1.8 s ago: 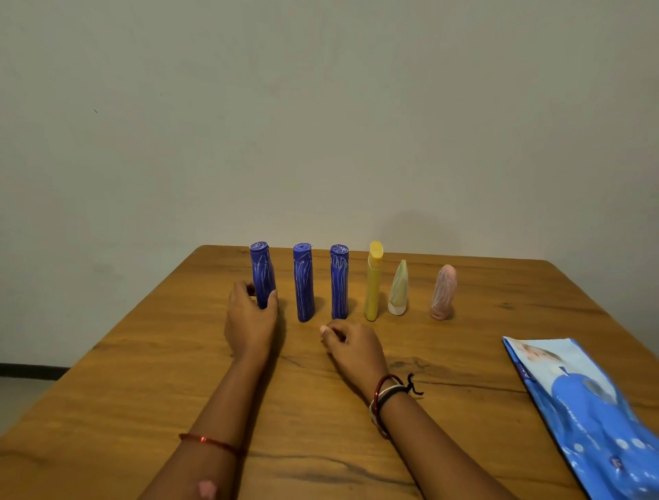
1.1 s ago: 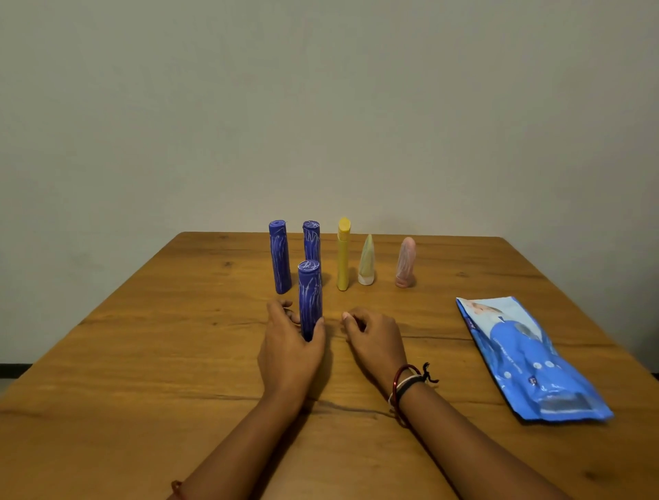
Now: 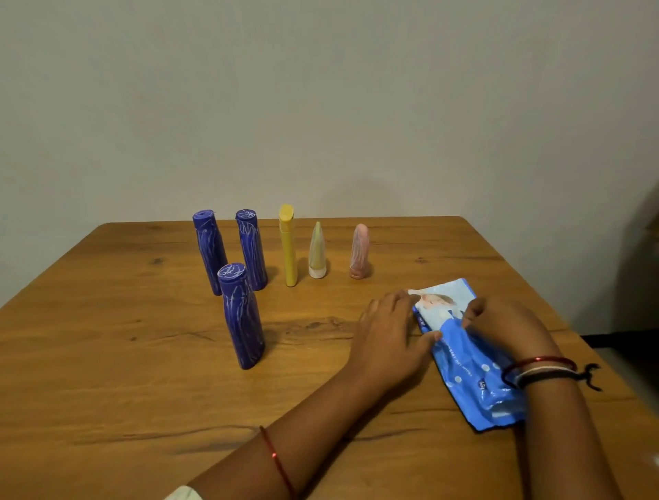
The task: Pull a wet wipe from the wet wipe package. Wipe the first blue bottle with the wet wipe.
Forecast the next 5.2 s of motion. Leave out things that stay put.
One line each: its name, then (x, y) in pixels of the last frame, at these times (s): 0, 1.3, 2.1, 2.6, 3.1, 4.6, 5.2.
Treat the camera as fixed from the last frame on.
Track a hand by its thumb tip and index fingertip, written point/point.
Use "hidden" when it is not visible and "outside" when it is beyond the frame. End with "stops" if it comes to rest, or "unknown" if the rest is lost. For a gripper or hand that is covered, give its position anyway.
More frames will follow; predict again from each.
blue plastic bottle: (242, 316) (242, 316) (242, 316) (242, 316) (242, 316) (243, 317) (311, 276)
blue wet wipe package: (468, 353) (426, 343) (440, 351) stops
white wet wipe: hidden (428, 312) (400, 272) (358, 293) (354, 294) (332, 314) (368, 273)
left hand: (437, 330)/(419, 290) (409, 344)/(396, 295) (378, 281)/(394, 279) (337, 282)/(340, 269) (335, 280)/(336, 263) (250, 283)/(253, 258) (280, 301)/(266, 288)
right hand: (476, 321)/(472, 330) (430, 298)/(431, 307) (425, 247)/(414, 250) (365, 288)/(358, 268) (365, 287)/(363, 262) (332, 316)/(335, 292) (388, 281)/(374, 248)

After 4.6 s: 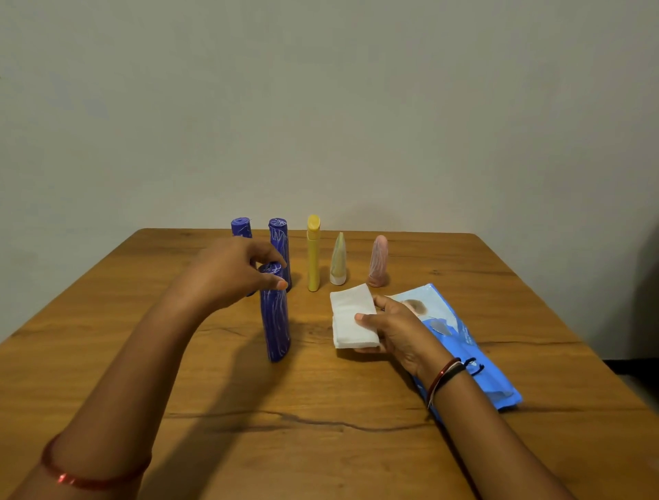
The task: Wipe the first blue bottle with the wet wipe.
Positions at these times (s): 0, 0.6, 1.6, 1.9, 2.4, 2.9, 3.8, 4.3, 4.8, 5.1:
blue plastic bottle: (275, 313) (337, 279) (344, 277) (344, 267) (351, 280) (350, 289) (340, 290) (349, 289) (331, 291) (344, 293)
white wet wipe: (353, 316) (388, 279) (368, 262) (324, 281) (340, 274) (369, 269) (346, 281) (333, 287) (340, 284) (365, 278)
left hand: (284, 282)/(286, 260) (310, 299)/(296, 288) (317, 304)/(304, 289) (308, 297)/(297, 288) (316, 305)/(306, 287) (319, 307)/(312, 287) (312, 300)/(300, 286) (306, 296)/(298, 287) (303, 296)/(295, 283) (307, 298)/(302, 277)
right hand: (353, 318)/(356, 296) (406, 286)/(394, 256) (390, 296)/(377, 253) (345, 319)/(319, 276) (361, 308)/(338, 268) (386, 303)/(369, 261) (378, 307)/(350, 273) (359, 314)/(333, 281) (367, 314)/(344, 277) (378, 304)/(370, 268)

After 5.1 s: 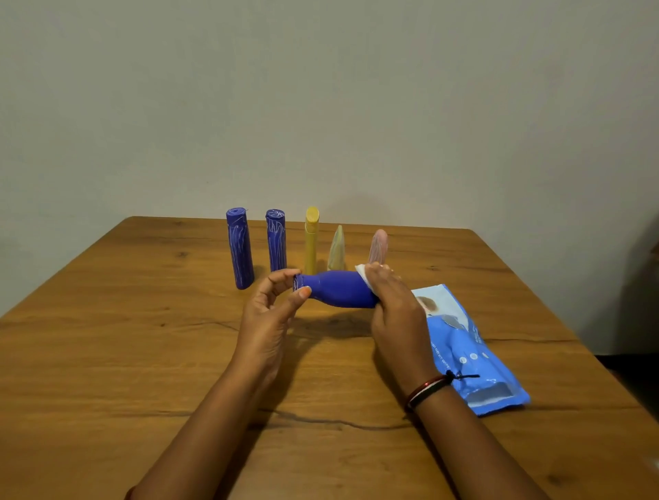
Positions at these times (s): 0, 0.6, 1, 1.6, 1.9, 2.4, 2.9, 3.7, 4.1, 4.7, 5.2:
blue plastic bottle: (344, 289) (351, 308) (344, 309) (339, 297) (345, 297) (337, 281) (349, 266) (345, 278) (352, 268) (351, 272) (350, 276)
white wet wipe: (364, 273) (356, 288) (337, 289) (336, 283) (375, 285) (368, 268) (324, 277) (358, 252) (333, 269) (321, 282) (342, 266)
left hand: (307, 293)/(301, 272) (322, 306)/(321, 279) (321, 308)/(311, 280) (310, 302)/(320, 268) (308, 297)/(313, 270) (296, 287)/(295, 263) (299, 291)/(305, 284) (313, 295)/(326, 296) (309, 294)/(322, 296) (306, 299)/(319, 300) (313, 298)/(324, 303)
right hand: (378, 300)/(370, 264) (370, 304)/(357, 276) (356, 307)/(341, 280) (356, 311)/(338, 272) (386, 305)/(375, 273) (382, 295)/(370, 257) (326, 324)/(304, 282) (374, 290)/(355, 253) (348, 308)/(327, 274) (336, 324)/(313, 286) (357, 312)/(335, 270)

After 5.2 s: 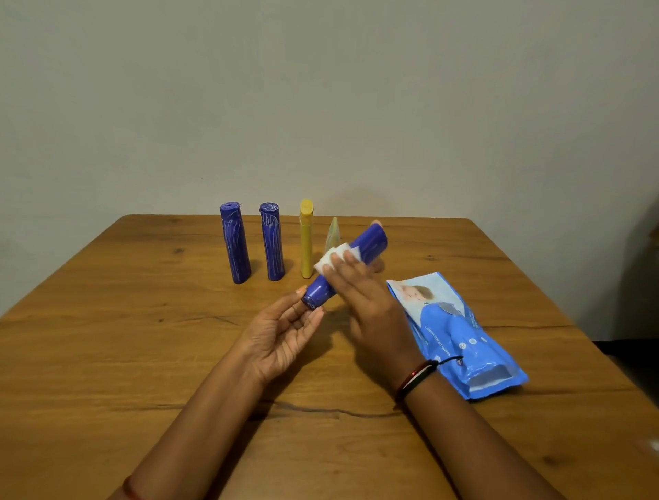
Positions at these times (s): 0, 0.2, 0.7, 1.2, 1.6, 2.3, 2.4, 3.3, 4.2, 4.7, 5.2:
blue plastic bottle: (345, 267) (346, 255) (341, 271) (341, 285) (341, 298) (337, 296) (335, 294) (346, 296) (336, 299) (331, 293) (334, 293)
white wet wipe: (336, 257) (322, 264) (349, 262) (342, 264) (335, 280) (330, 282) (328, 281) (314, 286) (318, 276) (335, 291) (330, 284)
left hand: (308, 290)/(320, 294) (307, 292)/(319, 289) (316, 300)/(307, 287) (317, 295)/(320, 272) (318, 297)/(313, 262) (312, 299)/(310, 271) (312, 299)/(308, 271) (307, 298)/(306, 274) (312, 298)/(304, 263) (308, 294)/(306, 270) (311, 303)/(300, 273)
right hand: (353, 302)/(329, 261) (341, 306)/(316, 269) (369, 297)/(351, 256) (349, 294)/(343, 256) (332, 306)/(332, 270) (345, 303)/(330, 273) (342, 304)/(329, 270) (333, 311)/(316, 273) (337, 301)/(322, 268) (359, 310)/(337, 286) (347, 307)/(332, 278)

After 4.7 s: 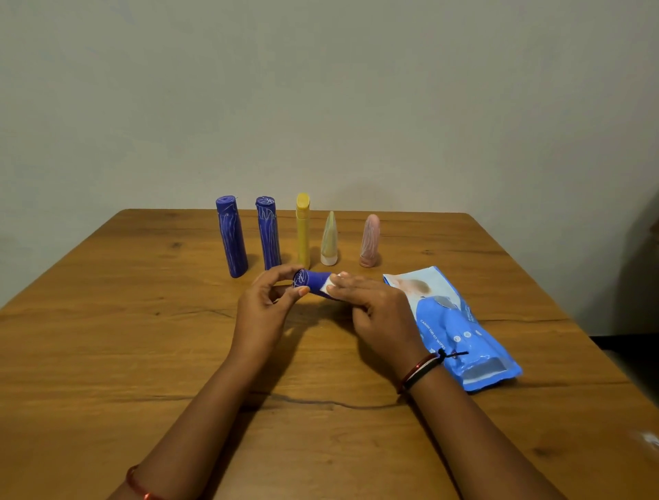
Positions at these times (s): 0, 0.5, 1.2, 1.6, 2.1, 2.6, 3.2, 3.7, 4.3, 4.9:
blue plastic bottle: (327, 287) (330, 286) (334, 287) (331, 287) (332, 276) (325, 268) (331, 258) (334, 267) (324, 262) (333, 269)
white wet wipe: (332, 285) (327, 278) (363, 274) (329, 270) (362, 261) (349, 257) (308, 275) (374, 236) (401, 244) (378, 246)
left hand: (304, 288)/(302, 263) (307, 297)/(297, 267) (303, 292)/(298, 278) (302, 290)/(299, 276) (294, 287)/(292, 272) (285, 278)/(284, 273) (285, 276)/(288, 274) (293, 283)/(300, 283) (283, 286)/(288, 278) (286, 284)/(292, 271)
right hand: (355, 303)/(333, 280) (343, 300)/(328, 271) (371, 285)/(359, 268) (343, 298)/(327, 263) (378, 284)/(363, 252) (365, 292)/(345, 253) (319, 315)/(295, 278) (388, 286)/(372, 233) (414, 260)/(410, 222) (382, 264)/(374, 228)

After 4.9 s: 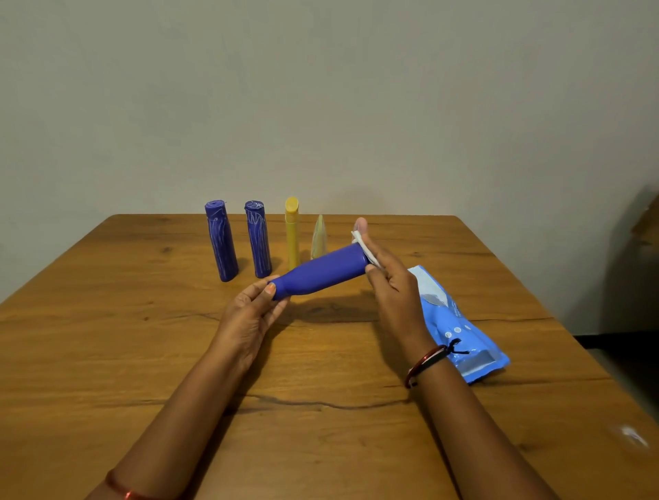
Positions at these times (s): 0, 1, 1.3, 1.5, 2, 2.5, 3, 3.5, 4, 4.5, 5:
blue plastic bottle: (321, 272) (312, 272) (310, 286) (301, 291) (287, 294) (275, 309) (273, 310) (273, 309) (273, 310) (269, 315) (270, 315)
white wet wipe: (364, 248) (375, 268) (299, 261) (295, 270) (310, 278) (299, 244) (272, 263) (257, 250) (311, 254) (323, 301) (269, 268)
left hand: (275, 287)/(281, 275) (272, 276)/(266, 255) (295, 288)/(287, 258) (291, 286)/(280, 254) (291, 277)/(279, 246) (281, 277)/(273, 245) (278, 280)/(253, 244) (277, 280)/(254, 247) (281, 280)/(260, 238) (290, 283)/(279, 248) (224, 263)/(270, 247)
right hand: (368, 267)/(360, 232) (381, 267)/(378, 249) (318, 282)/(304, 250) (314, 293)/(297, 259) (318, 283)/(305, 254) (318, 253)/(297, 225) (311, 275)/(276, 263) (291, 265)/(264, 246) (325, 253)/(303, 228) (328, 305)/(312, 281) (284, 299)/(273, 270)

